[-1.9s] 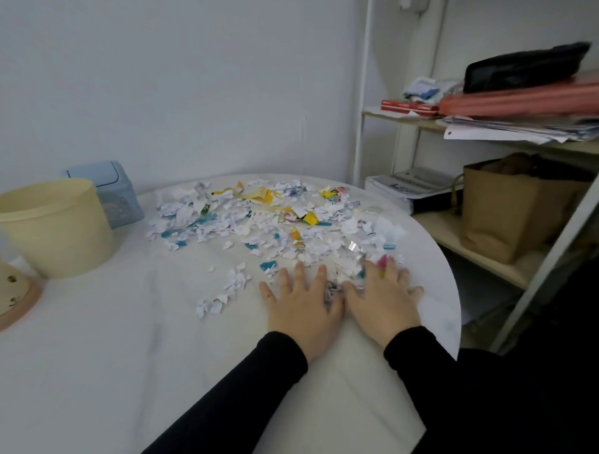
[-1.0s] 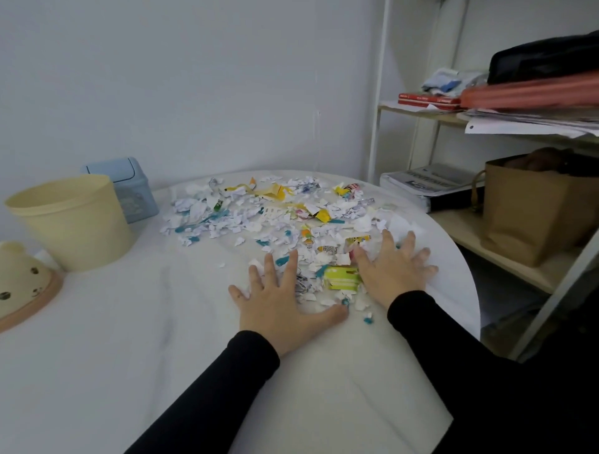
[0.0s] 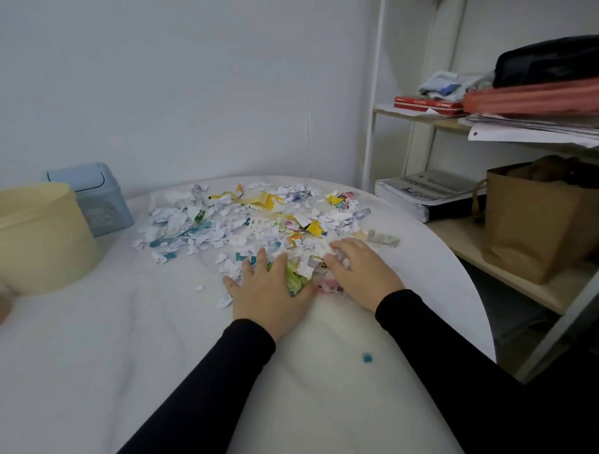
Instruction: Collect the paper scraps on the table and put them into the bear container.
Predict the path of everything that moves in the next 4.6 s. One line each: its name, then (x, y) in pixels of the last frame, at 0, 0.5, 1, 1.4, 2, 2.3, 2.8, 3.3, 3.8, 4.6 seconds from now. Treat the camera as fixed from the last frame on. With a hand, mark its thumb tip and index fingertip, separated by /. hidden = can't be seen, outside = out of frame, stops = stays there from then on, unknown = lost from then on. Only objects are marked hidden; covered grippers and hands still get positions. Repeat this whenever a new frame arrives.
paper scraps with green wrapper: (294, 277) (280, 276) (269, 275) (246, 261) (250, 269) (252, 268) (239, 260) (177, 258) (61, 201) outside
handful of paper scraps: (328, 270) (315, 272) (298, 251) (286, 250) (285, 253) (285, 254) (290, 244) (245, 218) (148, 160) (3, 165)
left hand: (320, 276)/(286, 250) (272, 279)/(261, 253) (289, 268)/(270, 235) (252, 256)/(247, 241) (258, 268)/(262, 240) (268, 261)/(252, 248) (246, 253)/(236, 255) (186, 251)/(174, 267) (72, 194)/(62, 214) outside
right hand: (327, 252)/(329, 241) (294, 277)/(312, 238) (286, 254)/(291, 227) (276, 247)/(283, 249) (278, 249)/(271, 238) (272, 251)/(282, 255) (282, 242)/(288, 241) (233, 220)/(245, 228) (135, 166)/(149, 175) (6, 153)/(12, 159)

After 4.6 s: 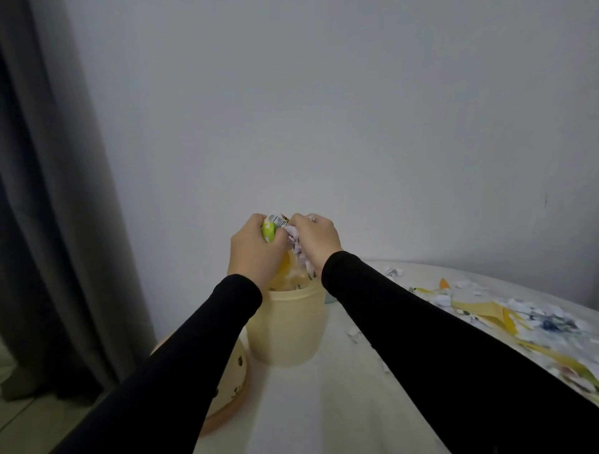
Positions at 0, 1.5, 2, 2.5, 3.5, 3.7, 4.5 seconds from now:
paper scraps with green wrapper: (271, 230) (278, 280) hidden hidden hidden hidden hidden
handful of paper scraps: (295, 239) (297, 281) hidden hidden hidden hidden hidden
left hand: (278, 227)/(278, 230) (280, 252)/(288, 244) (264, 274)/(261, 272) (287, 266)/(291, 271) outside/(513, 391) (595, 436)/(543, 386) outside/(535, 380)
right hand: (294, 226)/(300, 234) (284, 245)/(280, 249) (289, 274)/(289, 264) (306, 261)/(310, 262) outside outside outside

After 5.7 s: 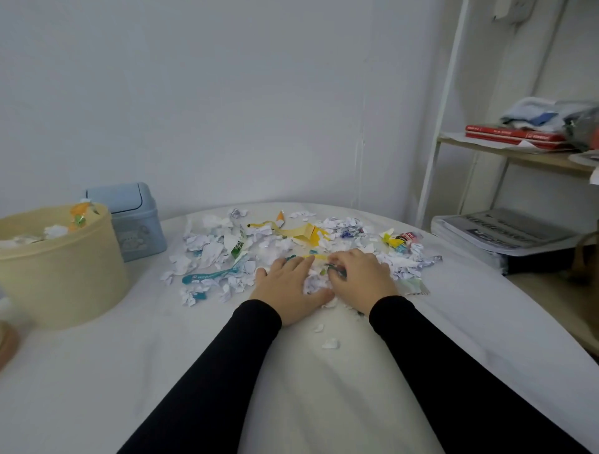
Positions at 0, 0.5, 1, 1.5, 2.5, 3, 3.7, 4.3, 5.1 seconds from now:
handful of white paper scraps: (312, 275) (297, 279) (253, 255) (214, 275) outside outside (11, 226) (3, 239) (3, 239)
paper scraps with yellow strip: (333, 268) (337, 270) (339, 252) (323, 259) (56, 155) (39, 182) (21, 206) outside outside
left hand: (333, 287)/(315, 251) (288, 276)/(302, 270) (262, 252)/(268, 237) (230, 268)/(228, 255) (8, 161)/(12, 146) (21, 185)/(43, 175) (14, 193)/(44, 195) (28, 221)/(41, 195) (26, 189)/(22, 178)
right hand: (329, 265)/(329, 254) (342, 267)/(348, 282) (325, 250)/(342, 263) (309, 257)/(316, 263) (73, 149)/(70, 149) (45, 182)/(54, 185) (7, 211)/(32, 194) (43, 215)/(24, 173) (11, 298)/(97, 202)

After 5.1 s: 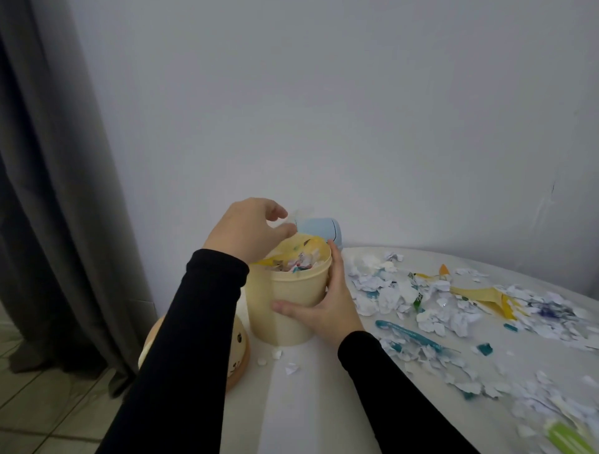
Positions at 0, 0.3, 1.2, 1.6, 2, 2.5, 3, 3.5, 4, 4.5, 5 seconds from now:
left hand: (296, 222)/(286, 211) (314, 246)/(305, 261) (306, 245)/(298, 246) (295, 207)/(280, 190) (277, 351)/(276, 350) outside (258, 388)/(256, 364) (264, 358)/(270, 354) (282, 244)/(285, 249) (274, 251)/(285, 238) (278, 245)/(281, 247)
right hand: (272, 311)/(327, 238) (272, 308)/(329, 238) (273, 307)/(329, 240) (299, 306)/(343, 260) (289, 368)/(280, 343) (307, 369)/(282, 341) (300, 368)/(279, 352) (315, 367)/(302, 353) (330, 254)/(327, 250) (314, 241)/(306, 239) (265, 291)/(328, 218)

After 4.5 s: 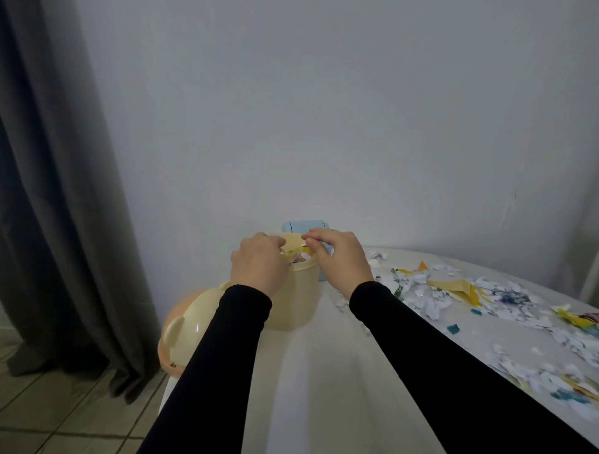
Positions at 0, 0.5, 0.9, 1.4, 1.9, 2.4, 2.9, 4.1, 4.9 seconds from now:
handful of mixed paper scraps: hidden hidden hidden hidden (397, 323) (409, 330) (488, 366) (493, 351) (478, 346)
left hand: (274, 247)/(282, 237) (277, 242)/(280, 244) (312, 254)/(300, 268) (305, 256)/(290, 258) (384, 320)/(373, 293) (404, 323)/(395, 316) (490, 379)/(448, 325) (486, 361)/(465, 326) (458, 335)/(449, 326)
right hand: (308, 239)/(301, 237) (267, 281)/(320, 219) (275, 286)/(329, 221) (272, 288)/(332, 222) (387, 328)/(396, 300) (407, 330)/(404, 315) (512, 348)/(529, 331) (477, 345)/(464, 329) (491, 330)/(502, 355)

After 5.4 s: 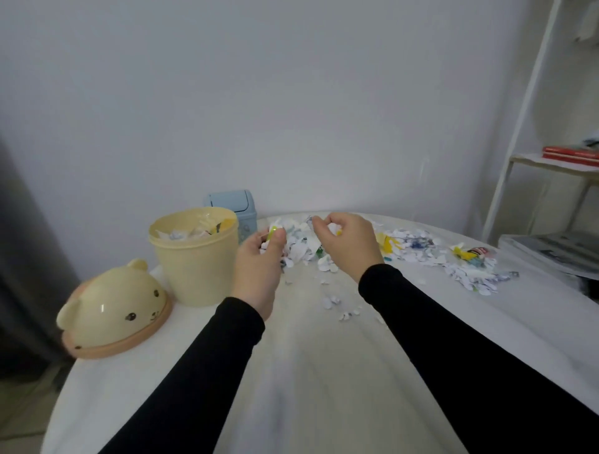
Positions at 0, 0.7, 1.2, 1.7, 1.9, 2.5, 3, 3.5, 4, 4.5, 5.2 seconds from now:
handful of mixed paper scraps: (274, 236) (193, 202) (191, 225) (199, 225) stops
left hand: (280, 227)/(284, 230) (192, 199)/(196, 191) (171, 198)/(183, 185) (171, 205)/(185, 200) (169, 221)/(175, 217) (209, 324)/(195, 313) (195, 327)/(196, 316) (191, 233)/(199, 238) (195, 212)/(199, 202) (360, 306)/(326, 282) (433, 289)/(405, 259)
right hand: (315, 218)/(326, 240) (196, 186)/(200, 205) (183, 182)/(177, 186) (199, 203)/(192, 192) (241, 219)/(233, 217) (230, 296)/(231, 296) (233, 295)/(232, 296) (218, 223)/(218, 223) (229, 214)/(227, 210) (386, 301)/(418, 278) (451, 264)/(465, 248)

